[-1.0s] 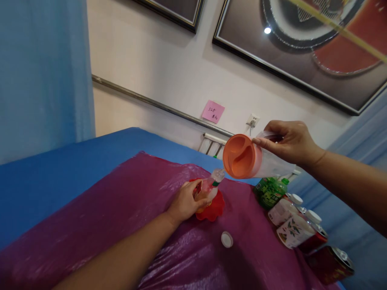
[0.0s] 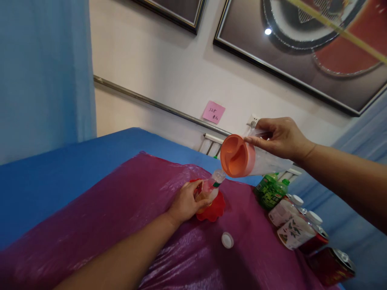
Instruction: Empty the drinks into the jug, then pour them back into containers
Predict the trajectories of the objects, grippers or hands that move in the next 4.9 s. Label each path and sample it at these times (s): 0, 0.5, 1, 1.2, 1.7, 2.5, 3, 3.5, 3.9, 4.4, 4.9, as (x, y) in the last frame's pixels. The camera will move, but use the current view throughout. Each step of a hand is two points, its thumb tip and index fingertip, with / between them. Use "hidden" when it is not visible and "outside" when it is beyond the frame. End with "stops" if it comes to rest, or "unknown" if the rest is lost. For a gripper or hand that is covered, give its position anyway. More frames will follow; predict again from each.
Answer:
clear plastic jug with orange lid: (254, 159) (248, 159) (246, 159) (245, 159) (245, 157) (251, 182) stops
white bottle cap: (227, 240) (227, 240) (227, 240) (227, 240) (227, 240) (227, 240) (227, 240) (228, 238) (236, 172) (225, 175) (226, 179)
left hand: (210, 202)/(206, 182) (210, 202)/(206, 186) (210, 201)/(208, 186) (210, 200)/(206, 187) (209, 199)/(207, 185) (208, 194)/(202, 179) (210, 192)/(200, 176) (210, 192)/(200, 176) (209, 196)/(202, 179) (210, 202)/(208, 182) (213, 201)/(208, 182)
right hand: (244, 140)/(261, 141) (234, 141)/(257, 142) (234, 145)/(253, 144) (235, 147)/(253, 144) (238, 145)/(256, 143) (275, 176)/(268, 187) (267, 200)/(271, 196) (231, 238)/(227, 227) (239, 173)/(243, 171) (227, 178)/(228, 171) (227, 182)/(228, 170)

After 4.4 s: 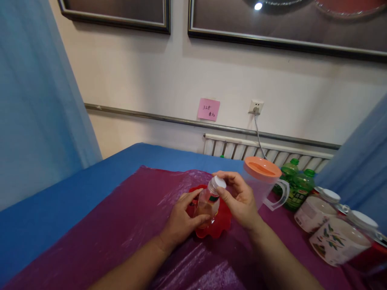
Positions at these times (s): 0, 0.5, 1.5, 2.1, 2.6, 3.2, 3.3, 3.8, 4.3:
white bottle cap: (219, 183) (219, 188) (221, 192) (217, 187) (217, 187) (220, 190) (213, 184) (207, 183) (205, 186)
left hand: (208, 216)/(204, 192) (210, 216)/(203, 193) (211, 220)/(202, 194) (207, 216)/(202, 192) (208, 216)/(202, 192) (209, 217)/(201, 192) (206, 214)/(200, 191) (205, 208)/(198, 189) unknown
right hand: (217, 189)/(219, 179) (216, 194)/(216, 179) (209, 197)/(222, 186) (219, 192)/(214, 178) (219, 194)/(220, 170) (211, 193)/(224, 174) (215, 193)/(224, 170) (208, 193)/(218, 175) (198, 212)/(210, 181)

